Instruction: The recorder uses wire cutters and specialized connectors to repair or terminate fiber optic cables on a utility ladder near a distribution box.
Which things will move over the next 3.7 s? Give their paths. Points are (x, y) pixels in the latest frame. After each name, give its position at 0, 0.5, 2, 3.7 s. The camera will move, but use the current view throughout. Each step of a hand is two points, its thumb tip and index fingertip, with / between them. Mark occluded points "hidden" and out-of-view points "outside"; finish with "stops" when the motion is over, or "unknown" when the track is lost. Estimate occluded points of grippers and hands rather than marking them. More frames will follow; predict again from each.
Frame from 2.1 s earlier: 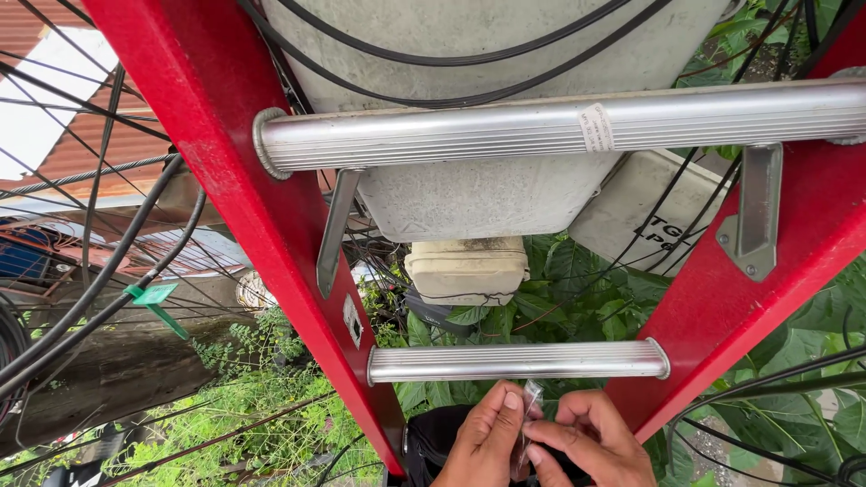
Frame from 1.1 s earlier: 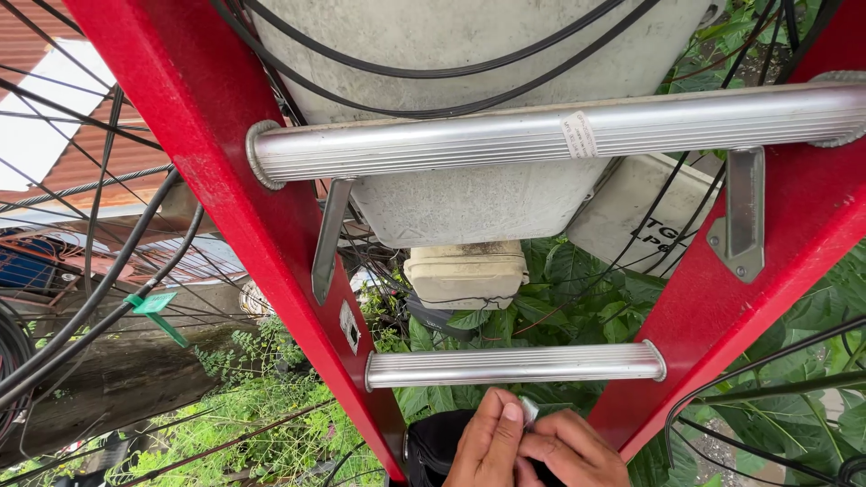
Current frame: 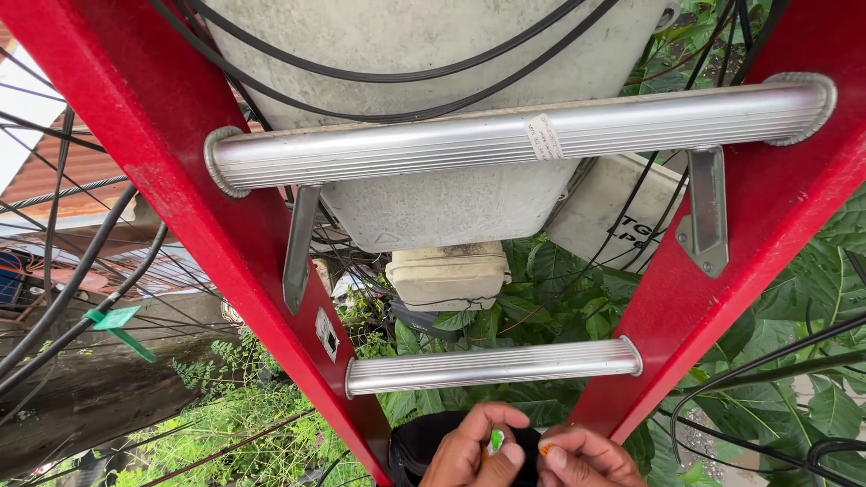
green and white fiber connector: (495, 441) (460, 439) hidden hidden
small orange connector cap: (545, 448) (503, 436) hidden hidden
left hand: (510, 447)/(513, 419) (502, 443)/(503, 435) (507, 469)/(489, 455) (499, 464)/(478, 460)
right hand: (555, 455)/(548, 447) outside/(545, 479) outside unknown

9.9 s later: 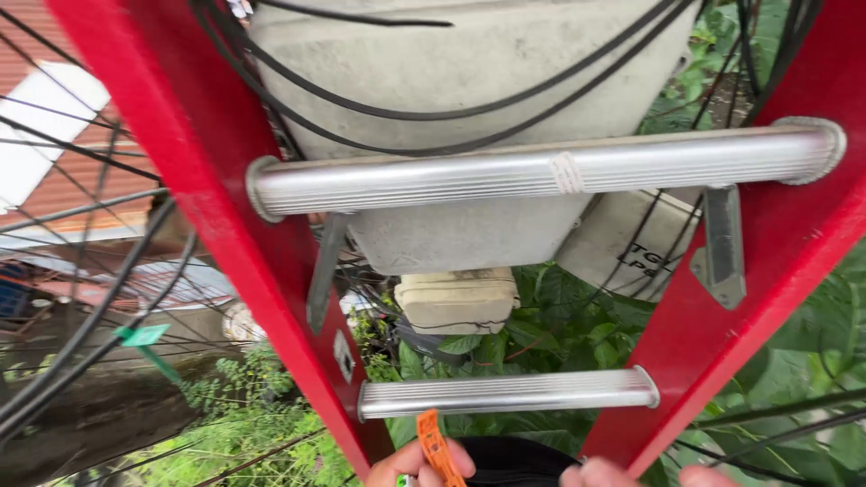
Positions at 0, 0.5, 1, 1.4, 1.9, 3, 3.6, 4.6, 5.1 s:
green and white fiber connector: (405, 480) (377, 435) (346, 416) (366, 400) (372, 403) (344, 375) (347, 378) (373, 387) (373, 384)
orange fiber holder jig: (438, 449) (416, 418) (382, 392) (413, 373) (408, 375) (404, 354) (410, 358) (430, 351) (421, 336)
black fiber drop cable: hidden hidden hidden (539, 355) (483, 387) (540, 393) (544, 394) (528, 390) (520, 384)
left hand: (451, 458)/(470, 465) (402, 424)/(435, 416) (369, 405)/(400, 387) (403, 388)/(424, 353) (383, 402)/(422, 355) (367, 368)/(409, 322) (383, 372)/(418, 330) (402, 360)/(438, 325) (447, 360)/(430, 311)

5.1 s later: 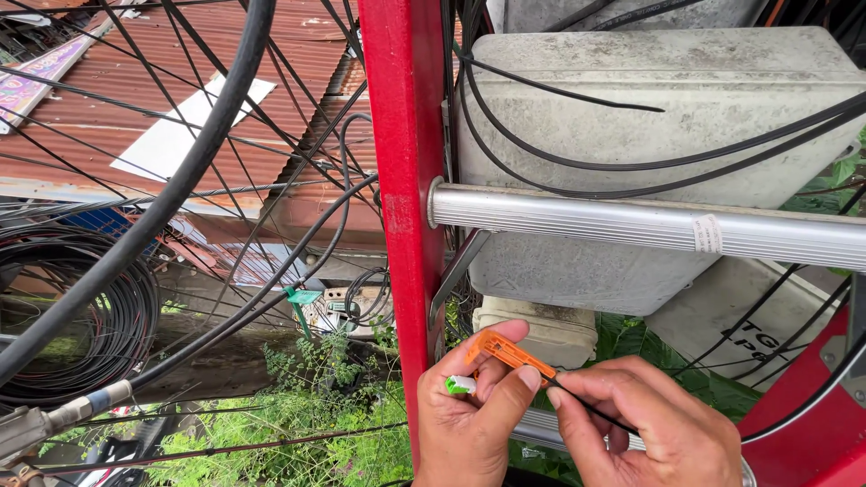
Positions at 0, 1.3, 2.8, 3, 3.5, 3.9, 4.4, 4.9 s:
green and white fiber connector: (460, 386) (453, 390) (508, 397) (538, 426) (523, 417) (516, 418) (507, 420) (482, 413)
orange fiber holder jig: (511, 353) (519, 368) (486, 408) (510, 428) (507, 426) (494, 423) (504, 435) (479, 428)
small orange connector cap: hidden hidden hidden (539, 401) (583, 416) (594, 406) (570, 408) (562, 411)
black fiber drop cable: (609, 418) (629, 428) (721, 461) (646, 444) (639, 435) (671, 428) (650, 426) (642, 443)
left hand: (534, 381)/(523, 332) (511, 359)/(525, 344) (484, 352)/(509, 375) (510, 365)/(555, 370) (539, 387)/(579, 368) (504, 386)/(564, 398) (575, 418)/(566, 397) (554, 415)/(546, 394)
right hand: (560, 394)/(568, 374) (575, 405)/(584, 370) (679, 434)/(672, 408) (612, 439)/(618, 400) (585, 435)/(583, 405) (610, 410)/(606, 405) (593, 415)/(591, 398) (595, 438)/(595, 414)

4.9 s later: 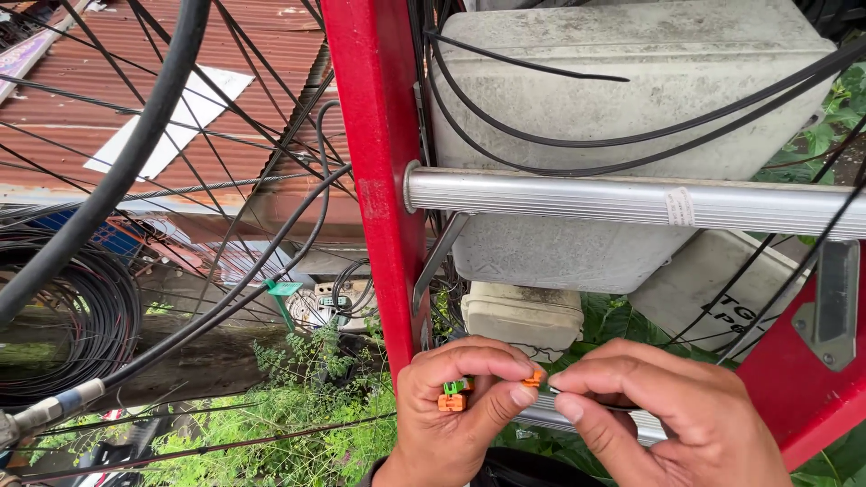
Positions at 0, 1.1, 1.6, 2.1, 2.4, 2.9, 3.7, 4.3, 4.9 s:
green and white fiber connector: (455, 387) (461, 404) (455, 406) (454, 406) (449, 397) (446, 390) (442, 387) (444, 399) (439, 389)
orange fiber holder jig: (452, 402) (462, 420) (456, 422) (455, 422) (449, 412) (445, 405) (441, 400) (442, 414) (438, 404)
small orange connector cap: (533, 380) (556, 399) (551, 400) (550, 401) (542, 397) (536, 393) (530, 389) (535, 416) (528, 402)
black fiber drop cable: (609, 406) (610, 407) (612, 408) (605, 406) (689, 341) (676, 333) (663, 332) (678, 347) (668, 343)
left hand: (525, 384)/(517, 364) (545, 415)/(543, 396) (544, 418)/(538, 399) (542, 418)/(535, 401) (537, 415)/(534, 397) (526, 405)/(526, 389) (525, 402)/(521, 387) (524, 427)/(525, 404) (518, 411)/(518, 390)
right hand: (564, 404)/(564, 381) (563, 418)/(555, 412) (557, 420)/(555, 416) (553, 417)/(559, 420) (548, 413)/(545, 412) (547, 410)/(538, 403) (544, 405)/(538, 399) (552, 410)/(542, 431) (540, 413)/(538, 410)

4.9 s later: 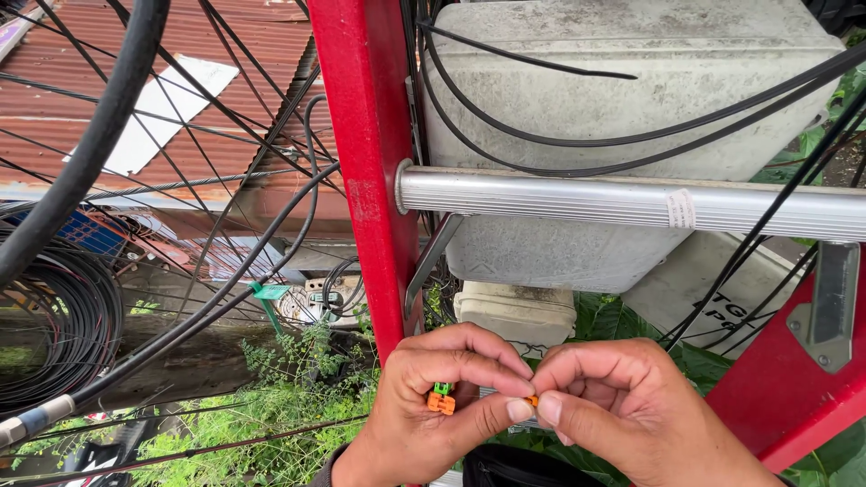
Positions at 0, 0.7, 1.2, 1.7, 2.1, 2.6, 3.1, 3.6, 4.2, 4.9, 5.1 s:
green and white fiber connector: (442, 388) (453, 375) (426, 390) hidden hidden hidden (498, 435) (499, 422) (463, 394) (476, 407) (472, 406)
orange fiber holder jig: (441, 403) (457, 390) (421, 408) outside outside (546, 481) (554, 418) (553, 413) (510, 359) (531, 368) (532, 371)
small orange connector cap: (532, 400) (517, 374) (527, 395) (606, 412) (592, 404) outside (597, 472) (656, 437) hidden hidden hidden
black fiber drop cable: (673, 341) (567, 386) (557, 401) (626, 416) (609, 407) (573, 486) (617, 459) (656, 348) (556, 376) (556, 380) (585, 400)
left hand: (522, 410)/(523, 389) (525, 384)/(518, 371) (502, 393)/(500, 381) outside/(540, 466) outside (502, 397)/(584, 426) (547, 444)/(553, 411) (544, 419)/(532, 393) (503, 366)/(499, 336) (532, 382)/(523, 352) (528, 384)/(525, 360)
right hand: (543, 411)/(540, 408) (537, 394)/(531, 372) (555, 412)/(547, 387) (634, 420)/(630, 385) (641, 437)/(619, 390) outside/(545, 442) (594, 448)/(579, 396) (594, 403)/(593, 387) (583, 399)/(580, 374) (570, 391)/(574, 372) (560, 399)/(571, 368)

